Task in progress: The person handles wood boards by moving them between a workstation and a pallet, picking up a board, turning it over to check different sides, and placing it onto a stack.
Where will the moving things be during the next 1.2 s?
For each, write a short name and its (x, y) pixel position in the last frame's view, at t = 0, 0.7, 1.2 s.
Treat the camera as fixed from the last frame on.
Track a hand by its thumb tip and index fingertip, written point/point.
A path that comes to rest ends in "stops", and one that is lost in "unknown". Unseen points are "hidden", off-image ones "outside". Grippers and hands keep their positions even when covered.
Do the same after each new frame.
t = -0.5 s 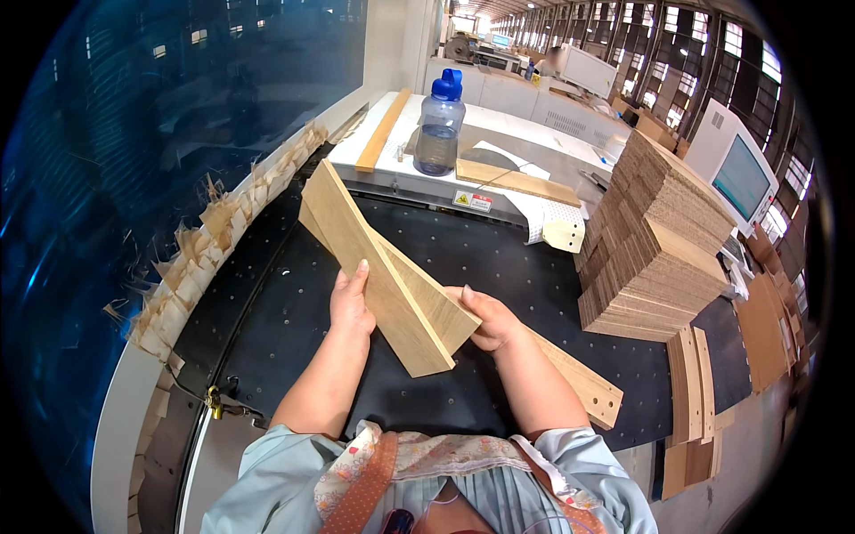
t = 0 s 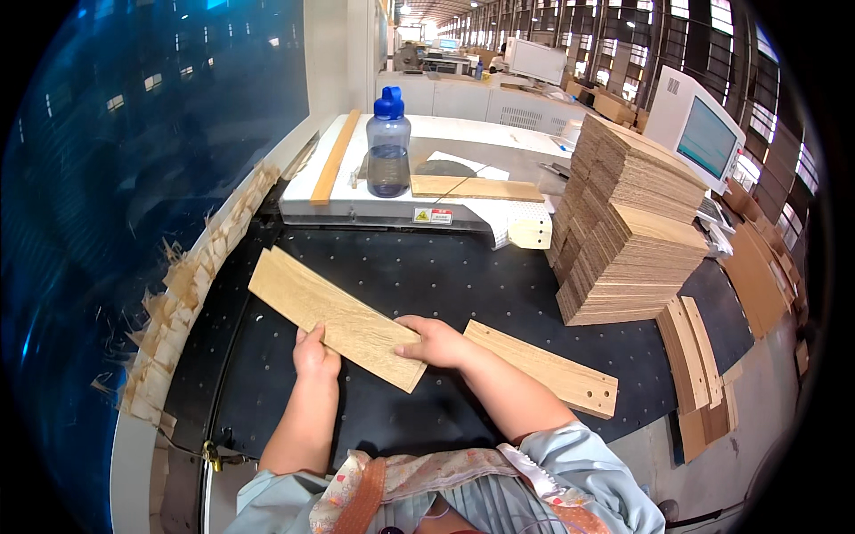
pair of light wooden boards: (337, 318) (338, 307) (335, 242)
left hand: (319, 322)/(314, 309) (346, 344)/(335, 321) (346, 263)/(347, 255)
right hand: (398, 350)/(397, 324) (447, 302)/(443, 278) (560, 444)/(563, 439)

